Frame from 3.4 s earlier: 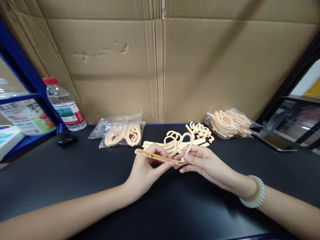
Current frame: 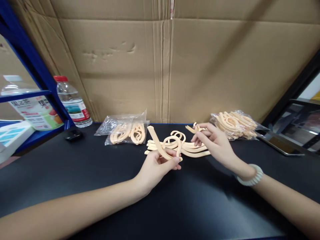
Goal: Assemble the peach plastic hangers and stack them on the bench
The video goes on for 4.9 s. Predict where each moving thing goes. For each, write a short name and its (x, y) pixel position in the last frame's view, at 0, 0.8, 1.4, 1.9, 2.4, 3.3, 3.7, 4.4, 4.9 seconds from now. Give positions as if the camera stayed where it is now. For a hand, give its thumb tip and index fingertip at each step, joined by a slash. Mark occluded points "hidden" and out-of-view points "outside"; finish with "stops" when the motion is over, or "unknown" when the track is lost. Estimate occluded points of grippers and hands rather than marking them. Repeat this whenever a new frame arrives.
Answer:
peach plastic hanger arm: (160, 148) (159, 153) (161, 154) (161, 154) (159, 153) (158, 150) (153, 141) (164, 159) (169, 160)
peach plastic hanger hook: (177, 141) (176, 150) (176, 154) (176, 153) (175, 152) (176, 145) (173, 128) (186, 137) (184, 140)
peach plastic hanger arm: (193, 131) (196, 141) (191, 142) (192, 144) (193, 148) (192, 147) (201, 147) (198, 158) (198, 160)
left hand: (184, 159)/(178, 158) (184, 163)/(180, 161) (186, 168)/(181, 163) (187, 169)/(182, 168) (183, 168)/(178, 166) (183, 162)/(176, 162) (173, 144)/(163, 145) (155, 157)/(154, 159) (165, 163)/(169, 156)
right hand: (196, 133)/(195, 129) (185, 156)/(184, 151) (184, 159)/(179, 155) (184, 162)/(181, 161) (183, 166)/(179, 161) (179, 166)/(178, 162) (199, 149)/(200, 146) (202, 159)/(205, 158) (205, 158)/(203, 157)

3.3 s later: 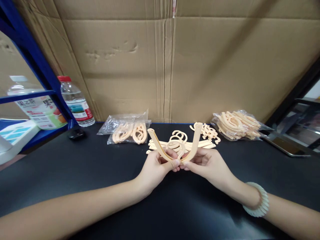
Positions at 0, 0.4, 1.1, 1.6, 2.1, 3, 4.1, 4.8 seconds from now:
peach plastic hanger arm: (160, 149) (155, 140) (166, 158) (171, 160) (157, 157) (147, 153) (147, 153) (160, 149)
peach plastic hanger hook: (178, 145) (175, 128) (188, 137) (186, 140) (183, 140) stops
peach plastic hanger arm: (194, 147) (203, 147) (200, 158) (200, 160) (194, 160) (198, 156) stops
left hand: (186, 162)/(178, 161) (175, 144)/(165, 144) (157, 157)/(157, 158) (167, 162)/(171, 156) (175, 171)/(178, 150) (174, 169)/(180, 148) (173, 165)/(181, 151) (172, 160)/(177, 154)
right hand: (182, 166)/(181, 161) (201, 149)/(202, 146) (204, 159)/(208, 158) (207, 158)/(205, 157) (187, 170)/(188, 145) unknown

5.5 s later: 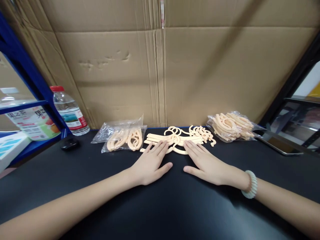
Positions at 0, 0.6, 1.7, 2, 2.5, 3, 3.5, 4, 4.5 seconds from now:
peach plastic hanger arm: (165, 152) (164, 152) (163, 150) (162, 149) stops
peach plastic hanger hook: (176, 137) (176, 138) (176, 131) (175, 126) (172, 123) (171, 124) (170, 127) stops
peach plastic hanger arm: (185, 153) (189, 150) (189, 162) (187, 155) (187, 152) (187, 150) (187, 148) (187, 151) (187, 151)
peach notched hanger end piece: hidden (211, 137) (215, 124) (204, 136) (201, 134) (216, 130) (213, 135) (208, 138) (208, 138)
left hand: (172, 164)/(170, 145) (163, 159)/(167, 151) (161, 152)/(163, 152) (161, 151)/(161, 150) (160, 150)/(161, 148) (160, 150)/(164, 146) (160, 150)/(162, 147) stops
right hand: (183, 169)/(183, 145) (209, 135)/(203, 132) (225, 122)/(218, 120) (213, 129)/(208, 129) (207, 135)/(205, 131) (202, 143)/(203, 143) (203, 144)/(205, 145) (202, 147)/(205, 151) (201, 147)/(206, 150)

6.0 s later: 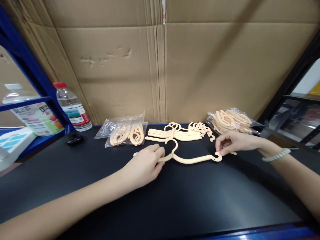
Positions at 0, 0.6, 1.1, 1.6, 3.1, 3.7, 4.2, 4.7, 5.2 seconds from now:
peach notched hanger end piece: (210, 135) (210, 135) (210, 135) (211, 136) (204, 133) (208, 116) (216, 125) (214, 127) (211, 130)
left hand: (161, 160)/(161, 162) (157, 160)/(159, 163) (154, 141)/(156, 140) (154, 140)/(158, 140) (155, 141)/(158, 144) (155, 141)/(159, 140) (154, 142)/(160, 141) stops
right hand: (219, 155)/(219, 154) (219, 157)/(221, 156) (215, 139)/(216, 142) (212, 139)/(209, 140) (209, 127)/(207, 127) (210, 128)/(212, 126) (206, 135)/(206, 135) (206, 136)/(207, 140) (204, 139)/(206, 143)

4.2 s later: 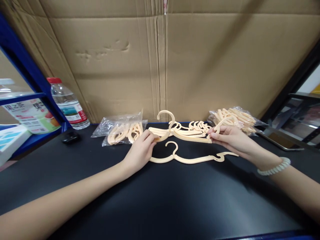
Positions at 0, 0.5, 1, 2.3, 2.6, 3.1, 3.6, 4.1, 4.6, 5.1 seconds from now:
peach plastic hanger arm: (159, 161) (159, 161) (159, 161) (159, 161) (159, 161) (159, 161) (159, 161) (159, 161) (159, 161) (166, 158)
peach plastic hanger: (173, 133) (173, 134) (172, 135) (173, 134) (172, 130) (174, 131) (175, 160) (174, 155) (174, 158) (175, 158)
peach notched hanger end piece: (221, 124) (218, 126) (214, 129) (216, 125) (216, 127) (227, 121) (226, 146) (224, 157) (227, 161) (222, 154)
left hand: (153, 141)/(160, 140) (153, 142)/(159, 142) (153, 142)/(159, 142) (153, 142)/(160, 143) (153, 142)/(160, 141) (149, 144)/(156, 143) (143, 162)/(146, 168) (144, 161)/(148, 166) (150, 166)/(151, 165) (158, 161)/(156, 166)
right hand: (209, 134)/(209, 134) (209, 135)/(209, 139) (207, 138)/(208, 142) (203, 136)/(211, 137) (203, 134)/(207, 136) (224, 121)/(223, 124) (224, 144)/(226, 143) (222, 156)/(226, 155) (220, 159)/(221, 155) (212, 160)/(213, 156)

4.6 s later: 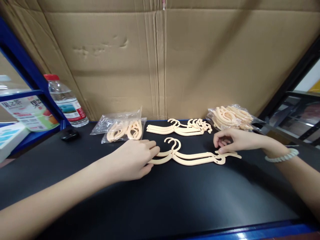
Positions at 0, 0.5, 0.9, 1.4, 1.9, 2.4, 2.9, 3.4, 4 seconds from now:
peach plastic hanger arm: (161, 155) (165, 154) (163, 150) (163, 150) (155, 151) stops
peach plastic hanger arm: (192, 156) (191, 155) (190, 150) stops
peach notched hanger end piece: (221, 156) (217, 149) (215, 145) (214, 144) (213, 142) stops
peach notched hanger end piece: (223, 157) (219, 151) (217, 146) (216, 145) (213, 144) stops
left hand: (149, 162)/(150, 162) (156, 158)/(155, 162) (155, 154)/(155, 157) (156, 154)/(155, 155) (144, 132)/(148, 132) (145, 134)/(152, 131) (148, 134)/(152, 134) (149, 135)/(151, 136) (148, 132)/(149, 132)
right hand: (217, 155)/(218, 151) (210, 156)/(210, 152) (205, 151)/(208, 149) (204, 150)/(207, 148) (206, 132)/(206, 135) (210, 128)/(208, 129) (211, 129)/(208, 131) (208, 132)/(206, 133) (217, 120)/(212, 121)

